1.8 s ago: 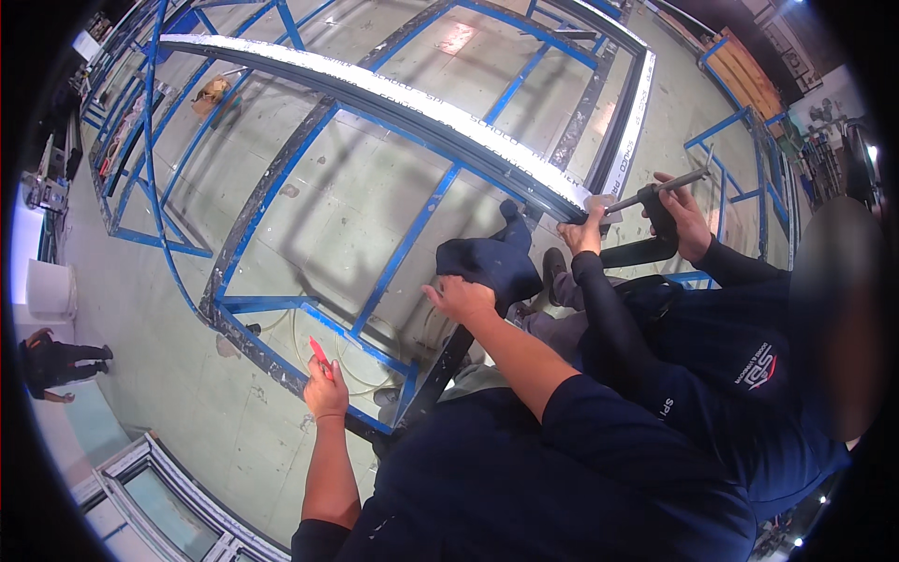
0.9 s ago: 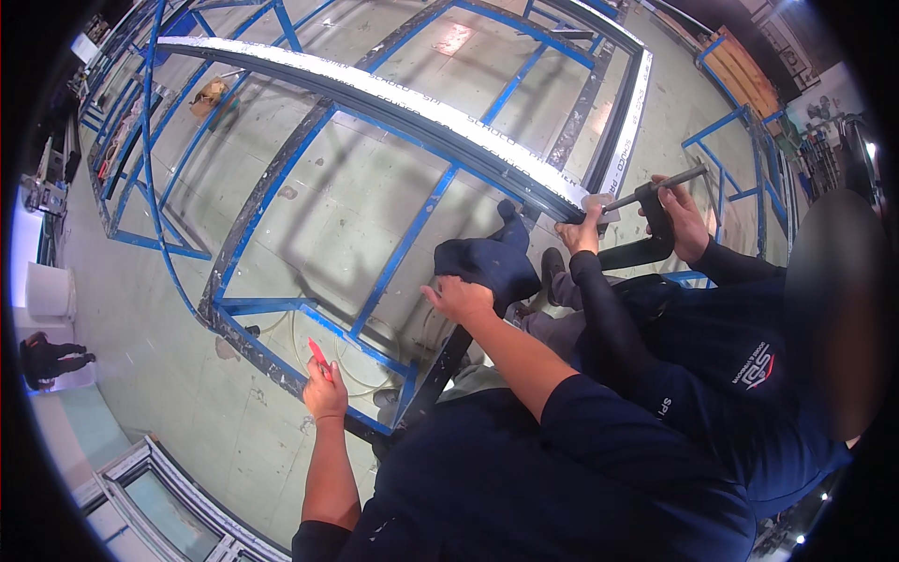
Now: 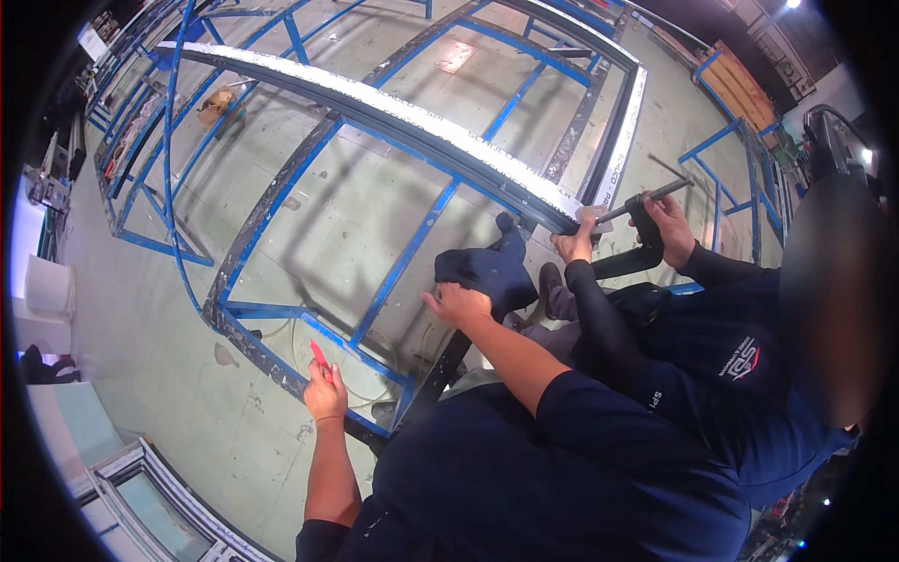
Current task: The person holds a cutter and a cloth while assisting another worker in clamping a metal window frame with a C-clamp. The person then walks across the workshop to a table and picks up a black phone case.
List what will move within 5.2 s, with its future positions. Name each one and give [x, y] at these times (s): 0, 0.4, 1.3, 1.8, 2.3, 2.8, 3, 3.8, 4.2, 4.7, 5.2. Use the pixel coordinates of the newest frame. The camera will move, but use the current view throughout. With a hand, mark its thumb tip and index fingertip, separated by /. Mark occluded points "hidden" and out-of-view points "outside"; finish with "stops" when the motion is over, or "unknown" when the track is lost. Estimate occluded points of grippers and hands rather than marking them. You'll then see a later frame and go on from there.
red utility cutter: [320, 360] [321, 358] [319, 360] [318, 355] [323, 352] [289, 321] stops
left hand: [333, 368]/[316, 359] [334, 369]/[317, 360] [333, 368]/[316, 359] [333, 366]/[315, 358] [338, 364]/[323, 356] [298, 336]/[287, 321] stops
right hand: [426, 296]/[445, 297] [425, 297]/[444, 297] [425, 296]/[444, 298] [427, 295]/[446, 298] [429, 295]/[447, 296] [414, 325]/[436, 326] stops

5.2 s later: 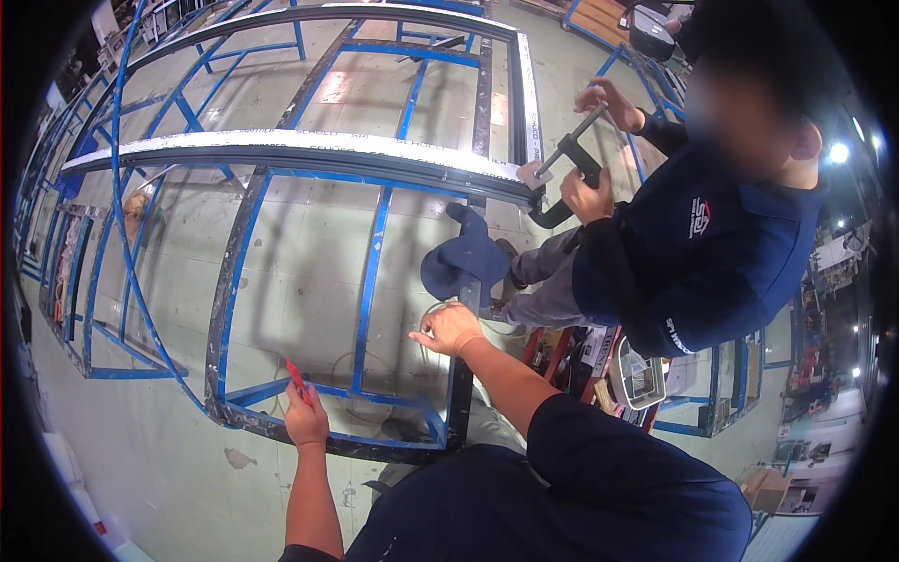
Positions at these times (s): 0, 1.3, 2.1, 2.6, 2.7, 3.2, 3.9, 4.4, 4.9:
red utility cutter: [296, 379] [292, 374] [340, 399] outside outside outside [537, 560] [517, 528] [508, 490]
red spare blade case: hidden hidden [355, 422] outside outside outside outside [539, 530] [532, 487]
left hand: [311, 389]/[294, 380] [306, 383]/[292, 374] [354, 402]/[353, 387] outside outside outside outside/[529, 560] [519, 542]/[511, 529] [516, 498]/[511, 486]
right hand: [414, 336]/[434, 333] [435, 348]/[439, 346] [476, 558]/[480, 557] outside outside outside [550, 560]/[546, 553] [535, 530]/[535, 522] [523, 497]/[527, 479]

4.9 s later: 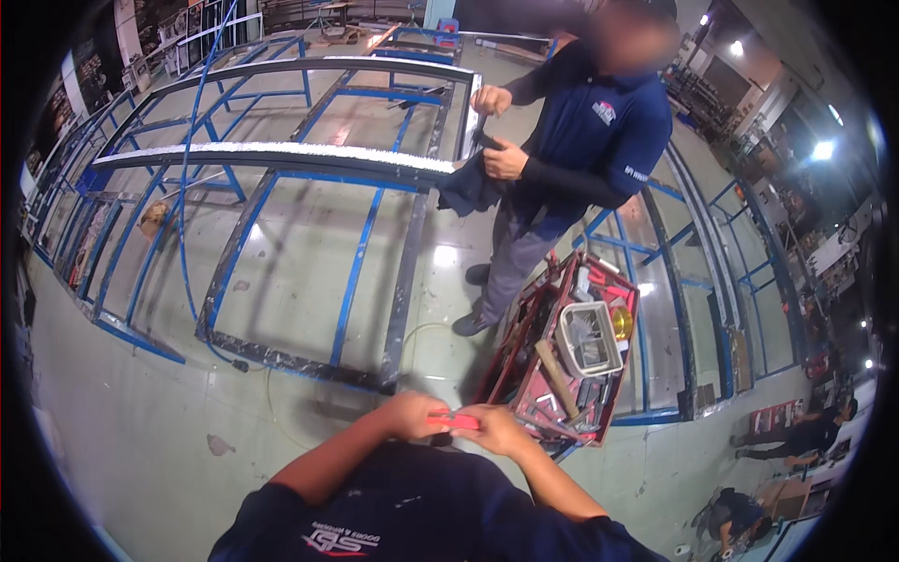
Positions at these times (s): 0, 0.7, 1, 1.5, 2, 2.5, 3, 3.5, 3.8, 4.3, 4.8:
red utility cutter: [440, 420] [346, 403] [284, 363] [289, 314] [282, 324] [284, 327] [287, 334] [292, 341] [305, 331] stops
red spare blade case: [465, 421] [372, 394] [350, 305] [326, 321] [322, 331] [328, 333] [321, 320] [322, 336] [337, 342] stops
left hand: [446, 428]/[444, 418] [355, 410]/[356, 389] [297, 354]/[297, 351] [291, 291]/[306, 298] [283, 305]/[294, 318] [288, 306]/[298, 320] [298, 315]/[303, 312] [301, 328]/[301, 329] [312, 325]/[310, 330] stops
right hand: [457, 432]/[461, 415] [373, 401]/[372, 387] [363, 324]/[357, 303] [342, 329]/[330, 335] [321, 339]/[328, 344] [332, 344]/[333, 342] [340, 330]/[329, 345] [330, 325]/[323, 314] [338, 325]/[330, 320] stops

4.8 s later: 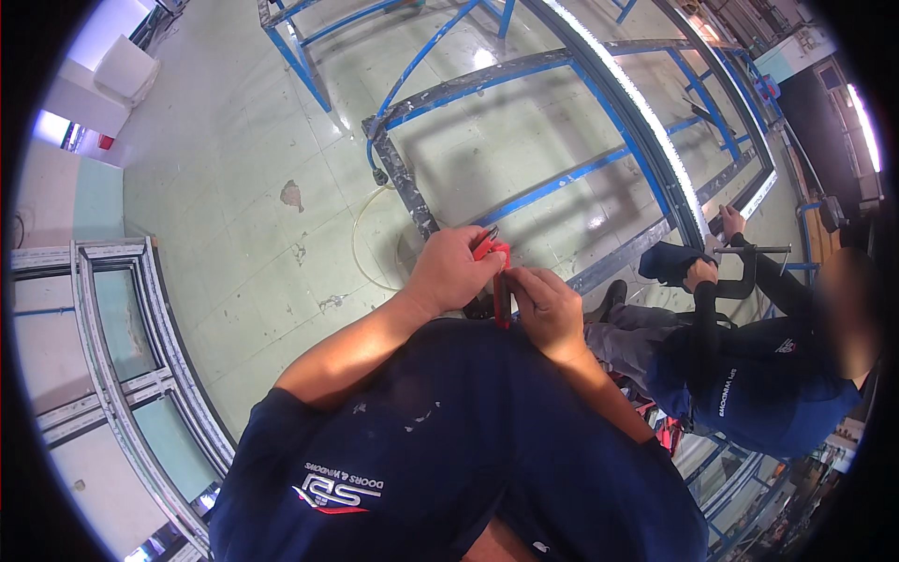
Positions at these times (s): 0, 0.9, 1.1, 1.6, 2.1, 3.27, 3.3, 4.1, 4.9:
red utility cutter: [483, 246] [386, 277] [355, 317] [257, 379] [255, 451] [379, 492] [378, 499] outside outside
red spare blade case: [503, 287] [442, 270] [403, 294] [280, 382] [256, 442] hidden hidden outside outside
left hand: [500, 255]/[493, 254] [405, 250]/[414, 245] [363, 287]/[369, 279] [250, 364]/[261, 363] [238, 447]/[243, 443] [372, 491]/[382, 485] [371, 500]/[381, 494] outside outside
right hand: [518, 282]/[514, 271] [473, 299]/[465, 283] [441, 308]/[432, 293] [520, 345]/[526, 325] [292, 338]/[290, 329] [250, 467]/[251, 466] [251, 471]/[251, 470] [263, 548]/[265, 547] outside

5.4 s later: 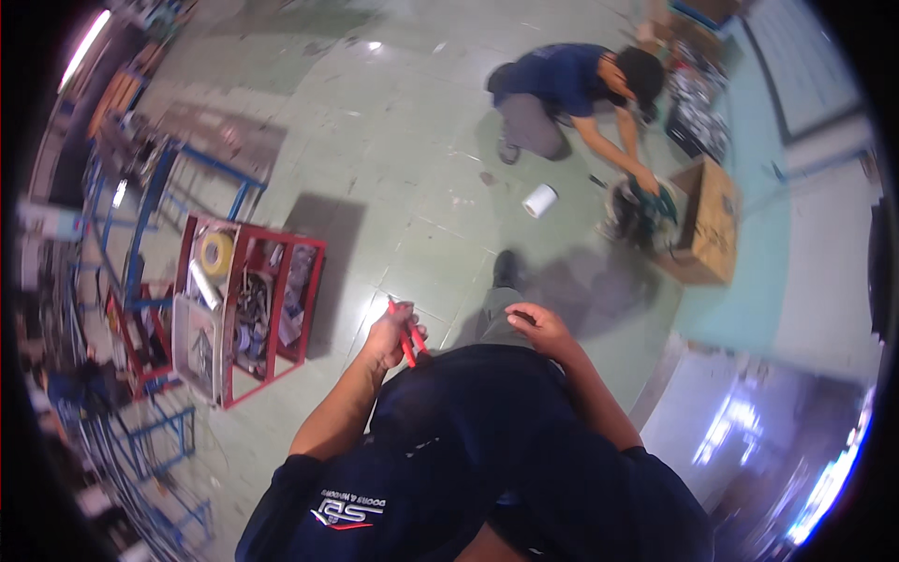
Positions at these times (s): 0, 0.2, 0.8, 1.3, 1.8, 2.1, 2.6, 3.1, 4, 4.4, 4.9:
red utility cutter: [402, 332] [438, 269] [490, 194] [549, 272] [587, 328] [563, 295] [554, 287] [576, 268] [574, 317] hidden hidden
red spare blade case: [417, 337] [464, 276] [501, 188] hidden hidden hidden hidden [587, 273] hidden hidden hidden
left hand: [410, 307]/[413, 305] [444, 245]/[445, 238] [455, 186]/[463, 185] [438, 273]/[439, 279] [423, 267]/[418, 272] [397, 287]/[387, 285] [399, 295]/[390, 289] [405, 293]/[394, 287] [390, 298]/[380, 291] [398, 288]/[388, 279] [404, 294]/[393, 287]
right hand: [511, 319]/[509, 312] [504, 275]/[498, 269] [507, 201]/[484, 198] [609, 327]/[598, 314] [588, 335]/[581, 324] [560, 299]/[554, 301] [549, 287]/[543, 292] [575, 283]/[576, 286] [572, 318]/[565, 310] [549, 319]/[548, 320] [563, 315]/[558, 324]

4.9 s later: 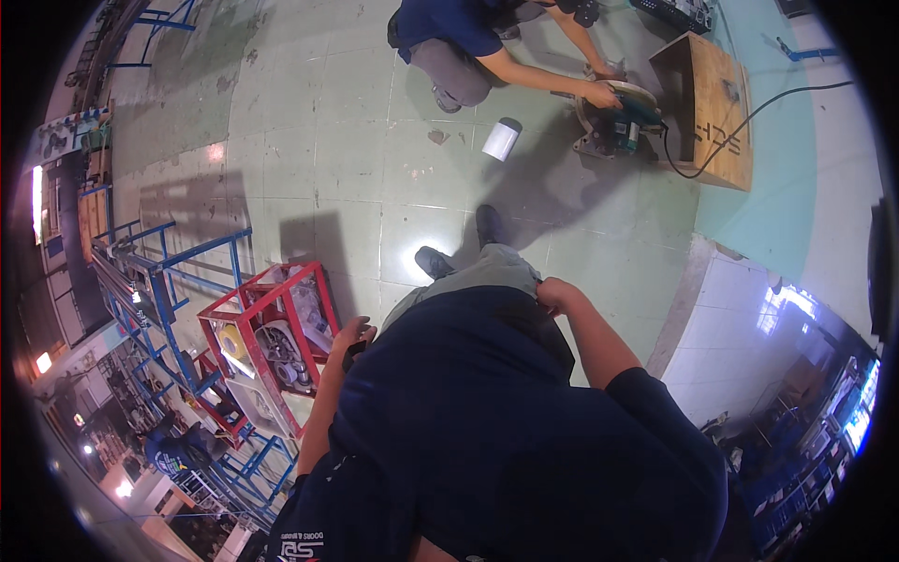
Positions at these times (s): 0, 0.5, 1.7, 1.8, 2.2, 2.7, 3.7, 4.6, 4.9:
left hand: [373, 328]/[366, 317] [378, 322]/[371, 310] [528, 284]/[521, 263] [567, 302]/[562, 280] [653, 291]/[649, 272] [761, 322]/[761, 311] [799, 302]/[797, 291] [836, 280]/[834, 274] [847, 282]/[846, 276]
right hand: [533, 296]/[532, 302] [506, 271]/[509, 249] [584, 405]/[589, 397] [585, 412]/[590, 404] [609, 413]/[606, 408] [701, 384]/[689, 380] [791, 373]/[787, 373] [853, 344]/[852, 343] [842, 338]/[838, 338]

